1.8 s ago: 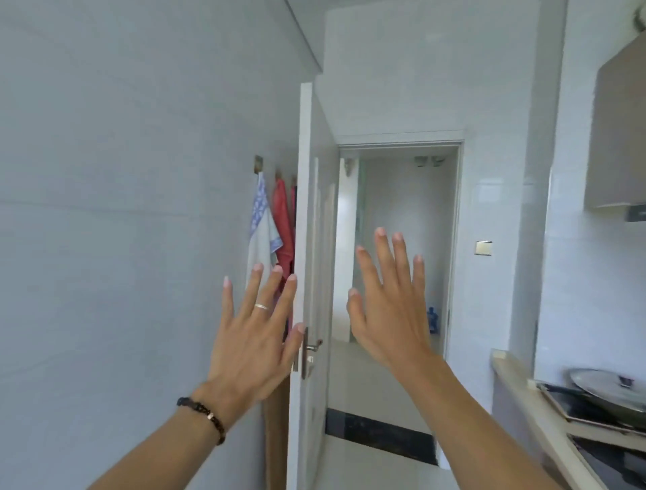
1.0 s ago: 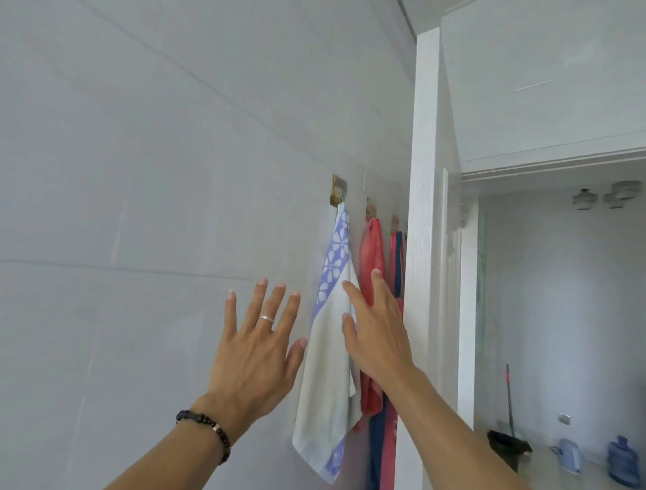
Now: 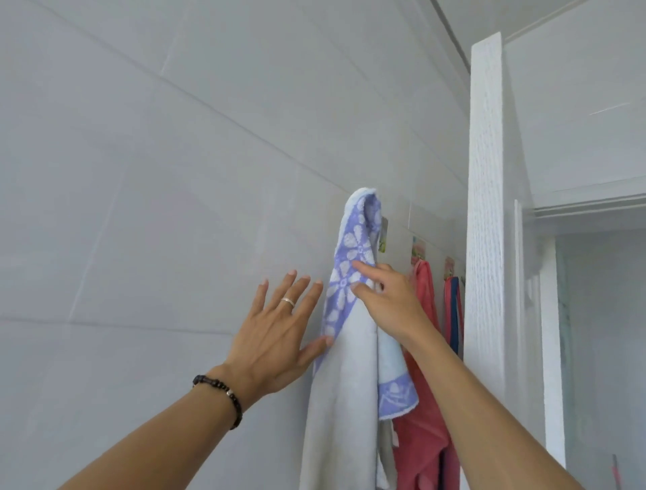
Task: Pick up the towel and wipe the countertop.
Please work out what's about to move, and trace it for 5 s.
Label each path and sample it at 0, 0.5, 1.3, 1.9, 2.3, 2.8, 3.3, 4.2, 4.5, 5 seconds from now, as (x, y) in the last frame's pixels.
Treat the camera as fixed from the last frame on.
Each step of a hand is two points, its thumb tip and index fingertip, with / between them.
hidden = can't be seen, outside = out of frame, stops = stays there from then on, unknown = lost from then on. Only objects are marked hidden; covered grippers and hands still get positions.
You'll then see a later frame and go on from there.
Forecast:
left hand: (330, 330)/(317, 282) outside/(327, 421) unknown
right hand: (355, 284)/(349, 264) outside unknown

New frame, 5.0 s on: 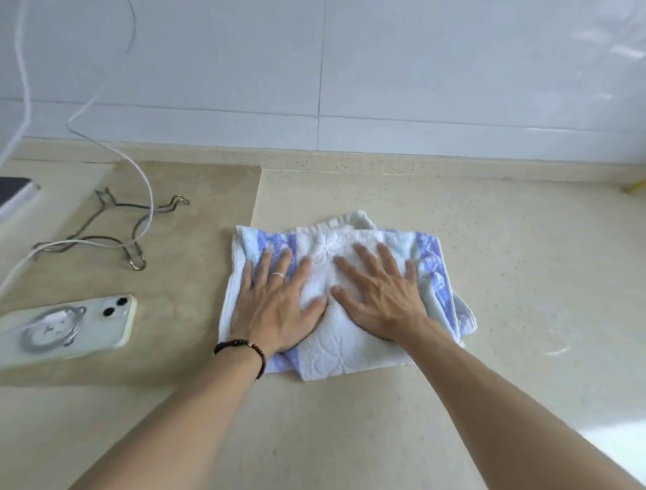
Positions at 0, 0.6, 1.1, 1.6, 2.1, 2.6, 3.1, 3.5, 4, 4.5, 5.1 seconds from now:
white towel with purple floral borders: (335, 301) (434, 348) (415, 211) (499, 358) (505, 291) (475, 216) (585, 379) (581, 318) (533, 215) outside (610, 248)
left hand: (324, 293)/(307, 253) (431, 333)/(415, 283) (414, 199)/(407, 177) (506, 350)/(479, 306) (516, 279)/(489, 250) (475, 205)/(469, 185) (594, 368)/(569, 321) (576, 303)/(561, 270) (532, 205)/(524, 186) outside (614, 231)/(603, 212)
right hand: (333, 284)/(338, 251) (445, 329)/(439, 288) (415, 197)/(415, 181) (518, 343)/(499, 298) (512, 269)/(497, 242) (483, 202)/(481, 188) (601, 364)/(589, 323) (605, 302)/(579, 268) (541, 200)/(535, 186) outside (621, 228)/(612, 210)

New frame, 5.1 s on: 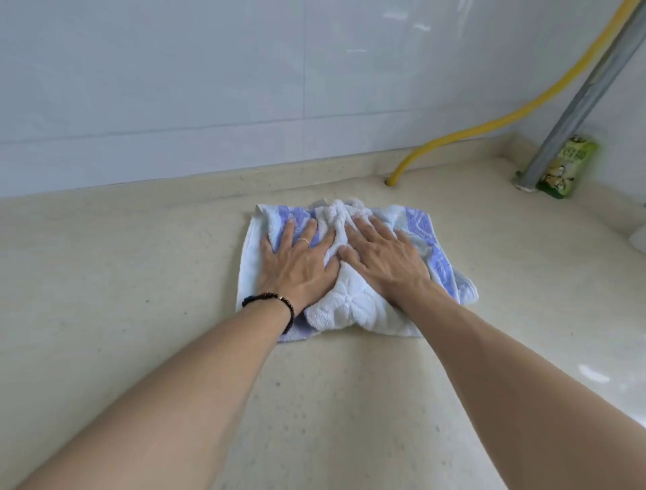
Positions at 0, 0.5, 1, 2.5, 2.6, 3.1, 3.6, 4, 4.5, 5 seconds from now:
white towel with purple floral borders: (345, 271) (377, 313) (496, 472) (503, 292) (482, 249) (489, 252) (556, 308) (553, 252) outside outside
left hand: (338, 250)/(334, 223) (370, 297)/(360, 264) (493, 442)/(457, 371) (505, 266)/(490, 237) (483, 225)/(471, 204) (493, 232)/(497, 210) (560, 286)/(567, 255) (558, 234)/(555, 215) outside outside
right hand: (344, 245)/(345, 218) (382, 293)/(374, 259) (520, 446)/(471, 360) (515, 263)/(506, 239) (491, 222)/(485, 206) (502, 227)/(500, 214) (594, 279)/(583, 261) (570, 230)/(576, 218) outside outside

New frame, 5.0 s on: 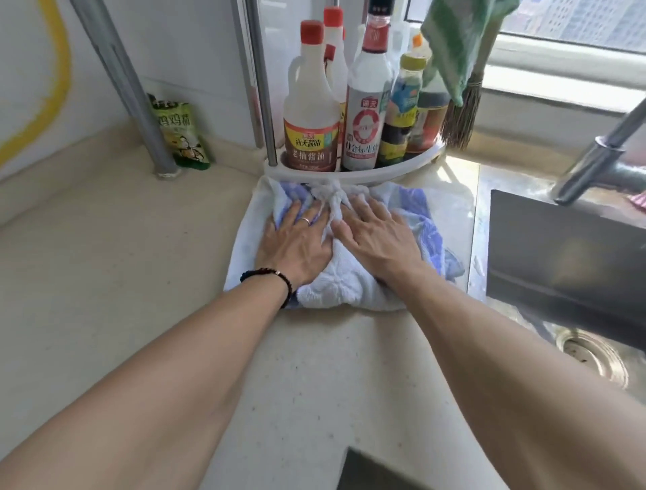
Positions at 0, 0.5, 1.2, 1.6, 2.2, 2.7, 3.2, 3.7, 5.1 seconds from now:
white towel with purple floral borders: (338, 245) (385, 366) (418, 238) (377, 385) outside outside hidden hidden hidden
left hand: (330, 226)/(326, 198) (386, 327)/(387, 280) (408, 222)/(403, 201) (375, 369)/(376, 314) outside outside unknown
right hand: (338, 220)/(342, 195) (405, 335)/(407, 281) (413, 210)/(421, 185) (387, 349)/(399, 296) outside outside unknown

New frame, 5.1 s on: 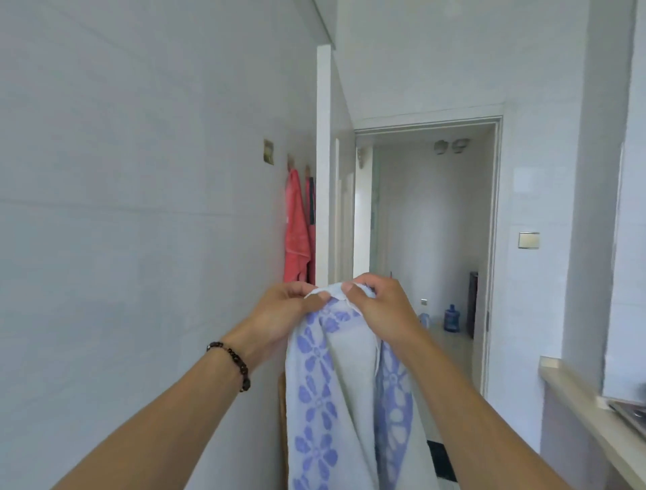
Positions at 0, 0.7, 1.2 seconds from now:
white towel with purple floral borders: (348, 394) (273, 250) (271, 220)
left hand: (327, 298)/(327, 304) (272, 194)/(266, 204) (269, 171)/(265, 171)
right hand: (344, 285)/(344, 299) (280, 205)/(292, 217) (285, 168)/(288, 178)

